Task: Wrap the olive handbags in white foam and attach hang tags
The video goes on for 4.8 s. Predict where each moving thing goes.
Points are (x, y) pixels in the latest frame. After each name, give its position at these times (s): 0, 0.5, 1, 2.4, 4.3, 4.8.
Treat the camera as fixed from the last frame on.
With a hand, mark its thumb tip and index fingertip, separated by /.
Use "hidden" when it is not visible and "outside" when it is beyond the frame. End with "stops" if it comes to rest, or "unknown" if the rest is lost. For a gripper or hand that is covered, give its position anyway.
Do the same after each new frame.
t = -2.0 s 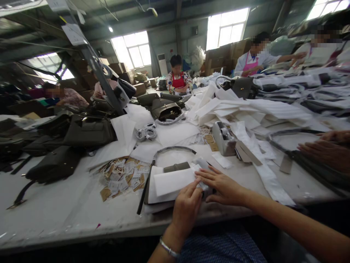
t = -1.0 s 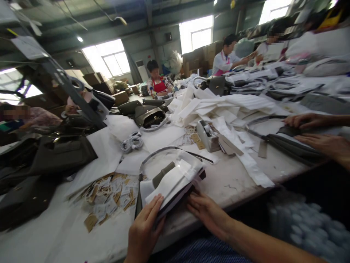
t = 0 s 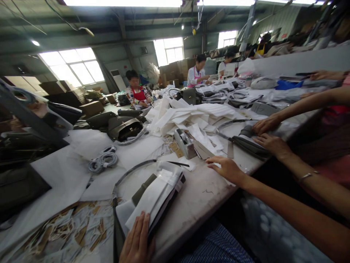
olive handbag wrapped in white foam: (153, 199) (152, 200) (151, 202) (166, 205) (170, 201) (169, 201)
long white foam strip: (211, 150) (214, 157) (211, 181) hidden hidden (141, 227)
left hand: (148, 234)/(147, 218) (149, 234)/(148, 218) (150, 235)/(147, 218) (151, 244)/(157, 231) (166, 234)/(171, 222) (164, 242)/(161, 228)
right hand: (208, 166)/(205, 164) (216, 159)/(216, 161) (214, 179)/(213, 171) unknown

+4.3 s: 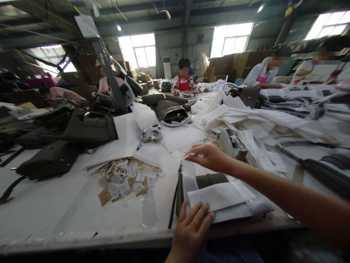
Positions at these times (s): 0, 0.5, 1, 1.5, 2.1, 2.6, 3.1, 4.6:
olive handbag wrapped in white foam: (216, 196) (218, 195) (218, 195) (220, 195) stops
long white foam strip: hidden (201, 202) (201, 202) (196, 195) (199, 199) (199, 197) (200, 196) (203, 205)
left hand: (208, 222)/(214, 215) (206, 229)/(203, 214) (201, 223)/(207, 211) (202, 230)/(205, 209) (199, 223)/(208, 211) stops

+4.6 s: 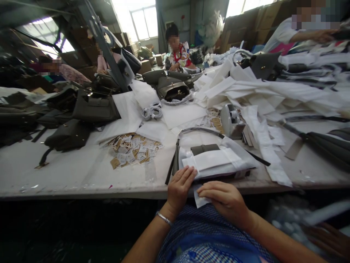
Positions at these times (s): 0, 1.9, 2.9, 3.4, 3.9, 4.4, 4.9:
piece of clear tape: hidden (233, 113) (247, 124) (221, 146) (191, 165) (191, 166) (190, 162)
left hand: (191, 180)/(197, 171) (182, 180)/(192, 168) (184, 179)/(193, 168) (185, 178)/(192, 168) (188, 178)/(193, 169) stops
right hand: (207, 193)/(199, 196) (237, 110)/(236, 113) (251, 132)/(250, 134) (226, 151)/(223, 151) (194, 163)/(192, 165) (192, 164)/(190, 160) (185, 142)/(184, 141)

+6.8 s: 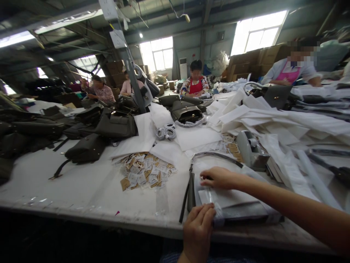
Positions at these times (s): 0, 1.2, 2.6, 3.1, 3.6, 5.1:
olive handbag wrapped in white foam: (232, 200) (230, 194) hidden (240, 205) (260, 261) (232, 203)
long white foam strip: (213, 206) (207, 199) hidden hidden hidden hidden
coiled strap in plastic wrap: (170, 133) (170, 133) (180, 137) (285, 148) (248, 186) (219, 160)
left hand: (209, 217)/(217, 211) (190, 189)/(186, 181) unknown
right hand: (200, 185)/(199, 178) (248, 173)/(251, 163) (182, 141)/(182, 140) (299, 159)/(283, 153) (246, 210)/(234, 203) (279, 173)/(282, 174)

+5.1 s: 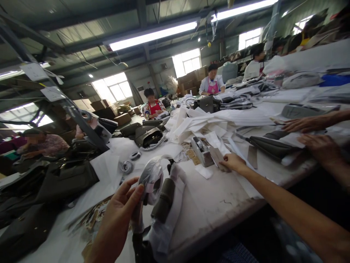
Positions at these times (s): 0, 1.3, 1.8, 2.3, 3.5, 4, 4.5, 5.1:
olive handbag wrapped in white foam: (161, 216) (149, 258) (158, 237) (142, 252) hidden outside (158, 227) (161, 206)
coiled strap in plastic wrap: (151, 181) (125, 230) (112, 240) (84, 251) hidden hidden (122, 220) (141, 185)
brown and white cardboard strip: (218, 158) (154, 204) (145, 180) (154, 199) hidden hidden (151, 197) (150, 195)
left hand: (147, 186)/(143, 178) (151, 197)/(156, 183) (161, 196)/(145, 173) (146, 194)/(148, 188) (150, 204)/(146, 186) (159, 206)/(149, 180) (151, 209)/(148, 188) (151, 197)/(148, 187)
right hand: (220, 162)/(223, 161) (158, 199)/(153, 203) unknown

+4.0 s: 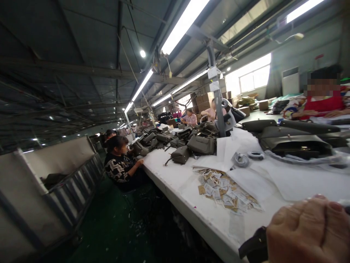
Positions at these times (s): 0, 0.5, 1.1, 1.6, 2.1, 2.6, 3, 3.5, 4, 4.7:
olive handbag wrapped in white foam: (257, 247) (347, 261) outside outside outside (336, 262) outside outside outside (343, 240)
coiled strap in plastic wrap: hidden outside outside (348, 205) outside outside outside outside outside (340, 213)
brown and white cardboard strip: hidden (340, 219) (328, 214) (327, 213) (329, 214) (348, 219) (346, 227) outside outside hidden
piece of clear tape: hidden hidden outside outside outside outside (343, 239) outside hidden hidden
left hand: outside/(337, 198) outside/(341, 205) (341, 218)/(319, 202) (336, 218)/(316, 201) (339, 220)/(322, 204) outside/(336, 209) (346, 240)/(343, 215) outside outside (298, 214)/(297, 196)

